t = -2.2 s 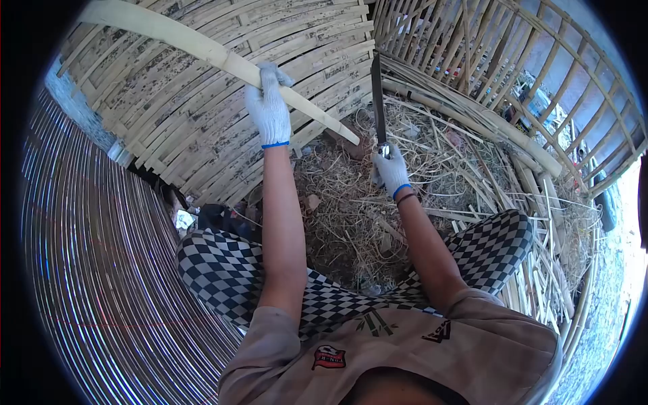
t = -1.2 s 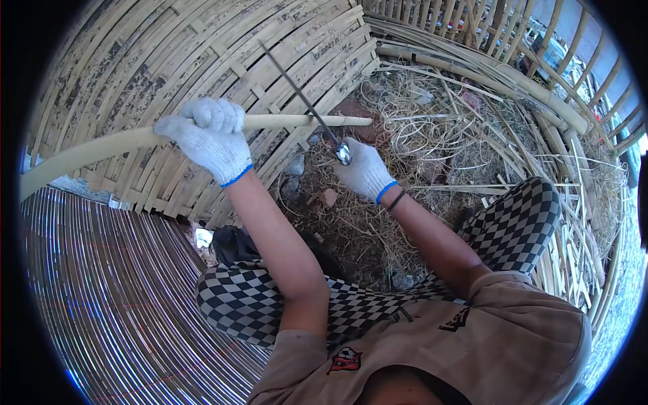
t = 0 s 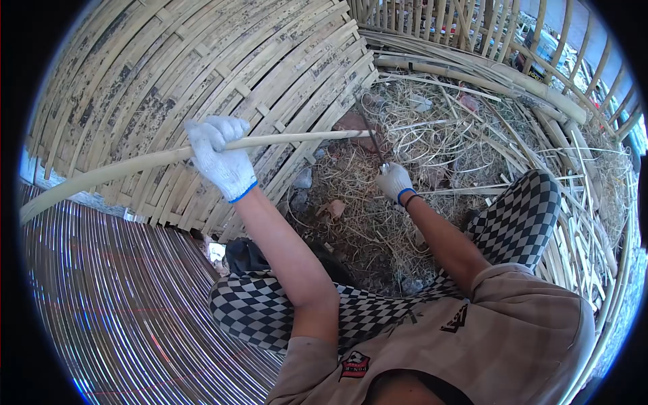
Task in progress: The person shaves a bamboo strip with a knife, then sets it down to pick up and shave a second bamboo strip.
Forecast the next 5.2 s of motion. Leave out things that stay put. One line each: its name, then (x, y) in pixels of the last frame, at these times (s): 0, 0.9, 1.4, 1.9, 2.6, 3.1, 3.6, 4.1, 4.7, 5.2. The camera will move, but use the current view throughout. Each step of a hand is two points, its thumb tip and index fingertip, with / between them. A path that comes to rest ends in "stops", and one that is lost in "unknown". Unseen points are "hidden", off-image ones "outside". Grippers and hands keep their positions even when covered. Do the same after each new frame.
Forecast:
smooth pale bamboo strip: (184, 154) (195, 153) (191, 158) (195, 149) (208, 146) (206, 148) (199, 157) (195, 167) (196, 174) (202, 169)
long knife with metal handle: (373, 137) (290, 124) (352, 128) (325, 131) (300, 125) (342, 132) (368, 143) (351, 132) (344, 136) (349, 132)
left hand: (183, 128)/(215, 151) (208, 118)/(230, 142) (208, 115)/(224, 133) (179, 122)/(204, 140) (170, 127)/(198, 137) (165, 135)/(190, 151) (161, 139)/(192, 158) (174, 145)/(206, 167) (175, 149)/(202, 174) (176, 140)/(201, 169)
right hand: (379, 175)/(383, 173) (343, 177)/(344, 165) (381, 176)/(387, 171) (358, 172)/(361, 166) (353, 171)/(353, 160) (367, 176)/(367, 171) (379, 188)/(382, 188) (359, 178)/(360, 175) (366, 180)/(365, 176) (366, 179)/(366, 178)

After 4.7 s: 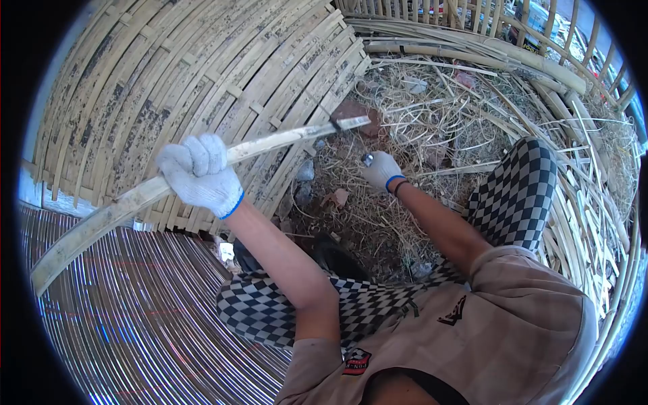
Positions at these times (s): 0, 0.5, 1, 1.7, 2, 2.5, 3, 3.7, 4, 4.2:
smooth pale bamboo strip: (184, 175) (190, 170) (192, 167) (198, 162) (198, 162) (201, 159) (205, 156) (217, 159) (211, 150) (206, 143)
long knife with metal handle: (336, 125) (341, 120) (339, 124) (349, 124) (279, 129) (279, 115) (319, 107) (295, 95) (277, 108) (287, 102)
left hand: (162, 155)/(190, 175) (163, 147)/(189, 170) (164, 146)/(191, 172) (159, 152)/(187, 169) (166, 147)/(193, 168) (166, 149)/(193, 169) (168, 146)/(196, 166) (177, 165)/(209, 175) (160, 177)/(216, 157) (153, 177)/(210, 142)
right hand: (363, 166)/(361, 162) (363, 166)/(363, 164) (356, 162)/(357, 158) (362, 168)/(364, 163) (343, 159)/(340, 151) (341, 156)/(338, 148) (351, 152)/(351, 151) (338, 150)/(338, 143) (333, 153)/(335, 142) (332, 150)/(337, 134)

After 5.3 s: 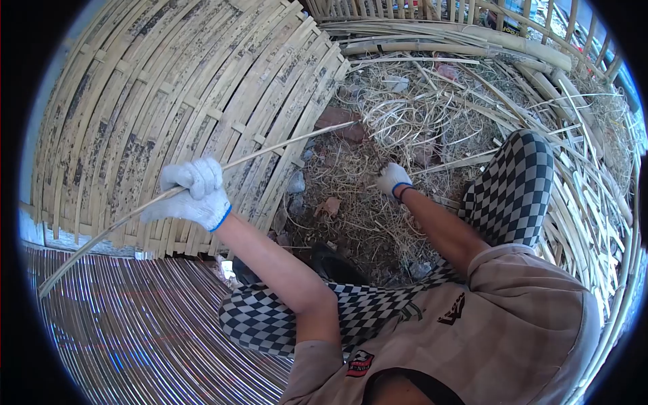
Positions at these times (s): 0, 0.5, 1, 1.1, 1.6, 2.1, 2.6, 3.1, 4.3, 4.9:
smooth pale bamboo strip: (197, 182) (207, 168) (206, 168) (204, 170) (198, 178) (199, 184) (205, 180) (206, 178) (205, 182) (211, 180)
long knife with metal handle: (373, 148) (346, 131) (353, 134) (374, 147) (376, 151) (333, 130) (349, 133) (355, 132) (364, 139) (343, 125)
left hand: (141, 226)/(188, 189) (138, 214)/(185, 181) (136, 205)/(186, 179) (137, 207)/(184, 181) (135, 209)/(184, 187) (141, 229)/(183, 203) (141, 230)/(182, 202) (141, 228)/(183, 200) (159, 231)/(199, 187) (172, 216)/(214, 188)
right hand: (376, 183)/(378, 177) (361, 173)/(364, 170) (365, 178)/(366, 176) (373, 180)/(376, 181) (380, 186)/(382, 185) (361, 167)/(367, 160) (369, 169)/(370, 166) (371, 173)/(376, 173) (377, 178)/(377, 175) (358, 165)/(363, 167)

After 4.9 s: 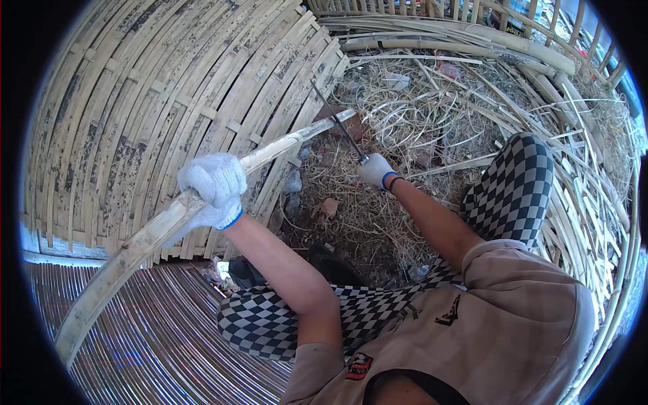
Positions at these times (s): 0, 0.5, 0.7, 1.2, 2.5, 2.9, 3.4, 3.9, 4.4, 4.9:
smooth pale bamboo strip: (205, 192) (203, 192) (201, 193) (205, 193) (202, 196) (197, 189) (180, 210) (222, 202) (228, 200) (224, 194)
long knife with metal handle: (342, 126) (323, 131) (364, 148) (346, 134) (368, 140) (348, 131) (371, 149) (370, 154) stops
left hand: (165, 234)/(208, 201) (161, 240)/(206, 200) (165, 236)/(210, 197) (161, 253)/(199, 204) (163, 247)/(199, 209) (155, 240)/(191, 196) (123, 243)/(148, 221) (124, 286)/(139, 268) (127, 305)/(136, 291) (124, 294)/(131, 278)
right hand: (357, 167)/(362, 169) (353, 170)/(353, 163) (372, 181)/(373, 178) (359, 175)/(362, 175) (369, 173)/(374, 171) (364, 166)/(366, 171) (370, 165)/(381, 153) (395, 86)/(374, 96) (411, 68)/(387, 67) (402, 70)/(388, 71)

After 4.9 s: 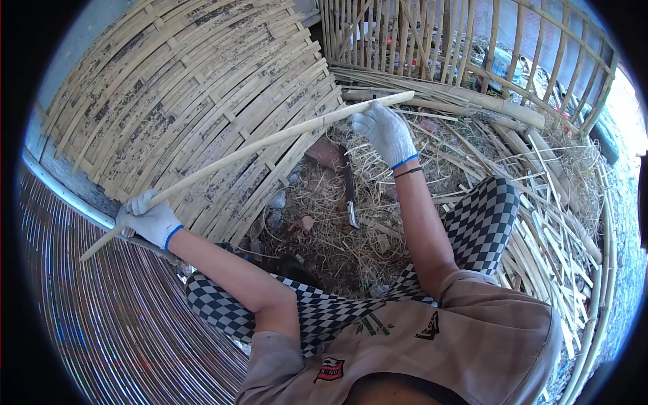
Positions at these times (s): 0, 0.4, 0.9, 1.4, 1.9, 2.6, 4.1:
smooth pale bamboo strip: (244, 152) (245, 153) (263, 113) (403, 66) (402, 82) hidden hidden
left hand: (117, 216)/(128, 208) (121, 207)/(134, 207) (247, 112)/(248, 104) (420, 154)/(403, 132) (410, 165)/(404, 160) (391, 153)/(397, 156) (488, 216)/(492, 203)
right hand: (377, 103)/(368, 104) (387, 103)/(380, 107) (413, 181)/(408, 183) (428, 189)/(432, 191) (449, 93)/(453, 86) (423, 124)/(428, 121) (503, 247)/(503, 249)

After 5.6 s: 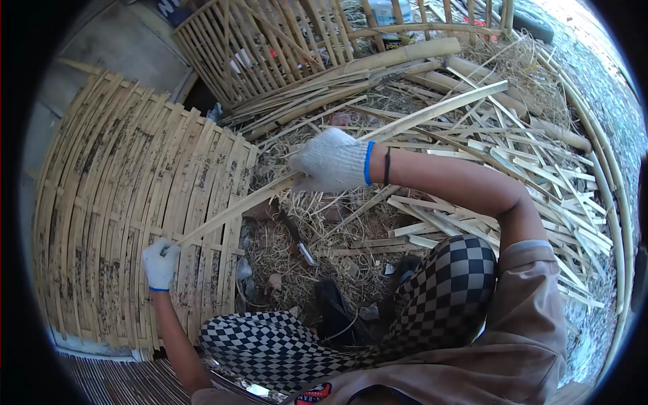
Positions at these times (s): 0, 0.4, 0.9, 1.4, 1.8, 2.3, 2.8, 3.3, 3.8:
rough pale bamboo strip: (329, 162) (202, 227) (186, 233) (229, 252) (219, 273) (173, 284) (146, 300) (143, 252) (108, 281)
left hand: (173, 248)/(171, 248) (141, 355)/(145, 353) (121, 375)/(116, 356) (190, 313)/(200, 304) (137, 338)/(145, 319) (99, 367)/(113, 358) (96, 342)/(110, 330) (96, 263)/(108, 266) (87, 273)/(99, 276)
right hand: (304, 188)/(310, 170) (211, 217)/(209, 203) (237, 225)/(243, 215) (238, 248)/(238, 238) (236, 263)/(231, 252) (293, 173)/(292, 163) (251, 211)/(236, 191) (211, 219)/(201, 193) (289, 270)/(297, 248)

